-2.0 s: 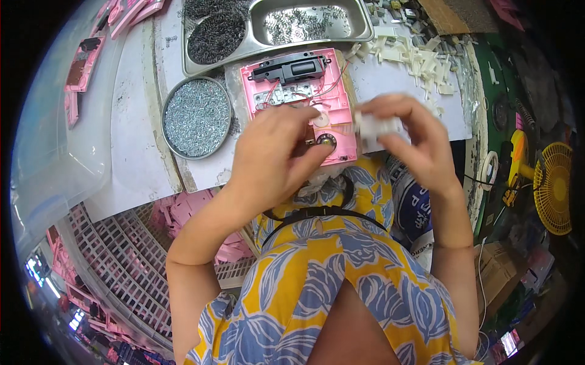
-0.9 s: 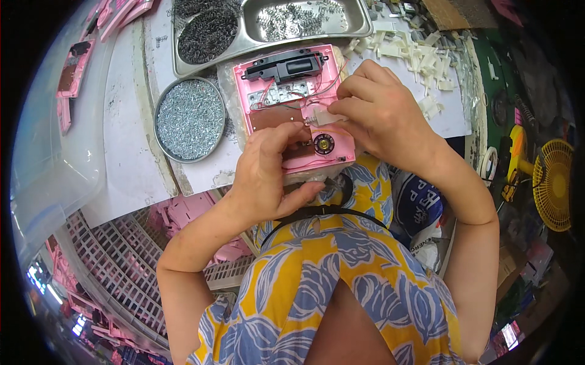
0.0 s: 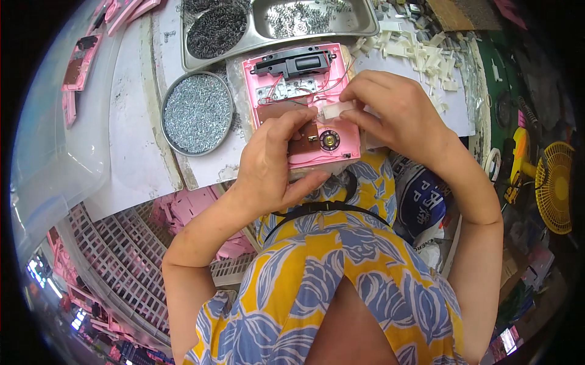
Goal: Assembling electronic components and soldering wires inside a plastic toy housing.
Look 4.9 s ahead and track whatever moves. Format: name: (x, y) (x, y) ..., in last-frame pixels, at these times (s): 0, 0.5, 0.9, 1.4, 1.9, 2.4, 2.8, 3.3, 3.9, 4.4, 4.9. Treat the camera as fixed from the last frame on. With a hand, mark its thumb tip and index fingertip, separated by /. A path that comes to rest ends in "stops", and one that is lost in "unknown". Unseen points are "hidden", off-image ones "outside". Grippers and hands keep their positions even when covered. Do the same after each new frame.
small silver motor: hidden hidden hidden hidden hidden (410, 45) (384, 43) (417, 62) (473, 68) (461, 95) (418, 117)
left hand: (325, 174)/(311, 111) (326, 184)/(299, 101) (330, 189)/(309, 106) (321, 193)/(326, 116) (327, 194)/(327, 116) (368, 45)/(363, 27) (369, 49)/(360, 35) (404, 64)/(403, 51) outside outside (361, 108)/(367, 99)
right hand: (349, 117)/(354, 102) (350, 123)/(355, 109) (348, 126)/(351, 113) (359, 125)/(357, 107) (392, 42)/(402, 36) (409, 48)/(408, 35) (393, 50)/(395, 38) (424, 75)/(417, 59) (470, 77)/(470, 56) (458, 110)/(459, 85) (421, 127)/(415, 106)

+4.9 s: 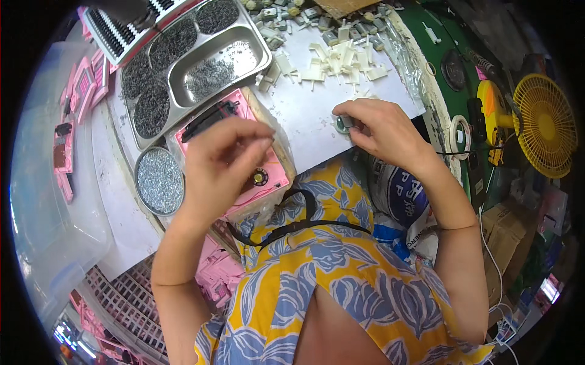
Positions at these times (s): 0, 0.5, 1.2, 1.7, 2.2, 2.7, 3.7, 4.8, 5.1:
small silver motor: (346, 120) (290, 162) (283, 179) (275, 191) (286, 159) (266, 137) hidden hidden (241, 128)
thin red wires: (234, 141) (234, 141) (234, 141) (234, 141) (221, 145) (207, 150) (223, 140) hidden hidden
left hand: (264, 145)/(267, 134) (283, 182)/(270, 162) (275, 189)/(269, 185) (266, 196)/(256, 189) (245, 146)/(233, 135) (210, 158)/(207, 157) (210, 145)/(206, 144) (230, 139)/(233, 136) (227, 145)/(227, 144)
right hand: (354, 128)/(340, 111) (300, 179)/(283, 142) (291, 198)/(275, 145) (285, 198)/(273, 180) (301, 167)/(287, 155) (279, 141)/(264, 123) (240, 140)/(235, 133) (264, 148)/(268, 139) (486, 90)/(486, 91)

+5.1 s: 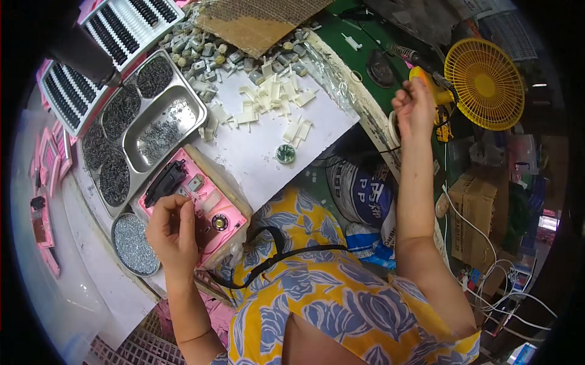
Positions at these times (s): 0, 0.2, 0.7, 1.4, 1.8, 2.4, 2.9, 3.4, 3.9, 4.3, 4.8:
black soldering iron: (420, 68) (398, 83) (307, 152) (265, 175) (263, 191) (261, 179) stops
left hand: (185, 202)/(185, 200) (186, 201)/(184, 201) (198, 193)/(189, 190) (197, 193)/(190, 192) (196, 192)/(189, 189) (197, 192)/(190, 191) (197, 191)/(191, 184) stops
right hand: (414, 78)/(414, 79) (420, 61)/(422, 66) (307, 154)/(306, 138) (254, 181)/(254, 163) (255, 197)/(250, 183) (252, 186)/(248, 168) (247, 188)/(242, 169) (249, 189)/(245, 174) (251, 189)/(247, 172) (252, 189)/(246, 176) (250, 188)/(243, 175)

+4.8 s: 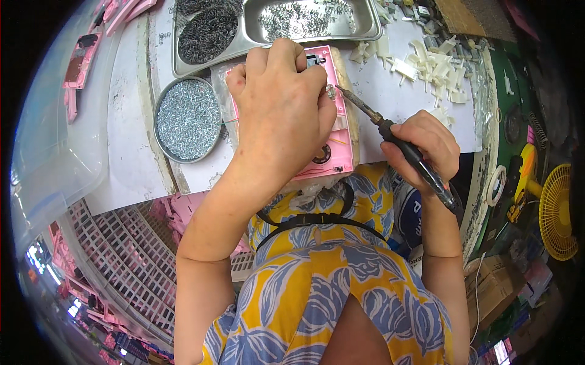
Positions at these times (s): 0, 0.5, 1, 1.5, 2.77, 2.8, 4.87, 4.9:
black soldering iron: (402, 144) (398, 143) (402, 145) (402, 143) (419, 139) (419, 139) (404, 113) (402, 116)
left hand: (321, 97)/(313, 88) (319, 96)/(315, 88) (319, 97)/(317, 89) (319, 96)/(315, 90) (319, 98)/(314, 93) (319, 99)/(314, 93) (286, 99)/(278, 97) (285, 98)/(277, 97)
right hand: (381, 141)/(395, 126) (376, 140)/(392, 125) (380, 140)/(396, 126) (379, 139)/(395, 125) (397, 134)/(416, 119) (397, 134)/(416, 119) (385, 117)/(390, 86) (382, 119)/(387, 89)

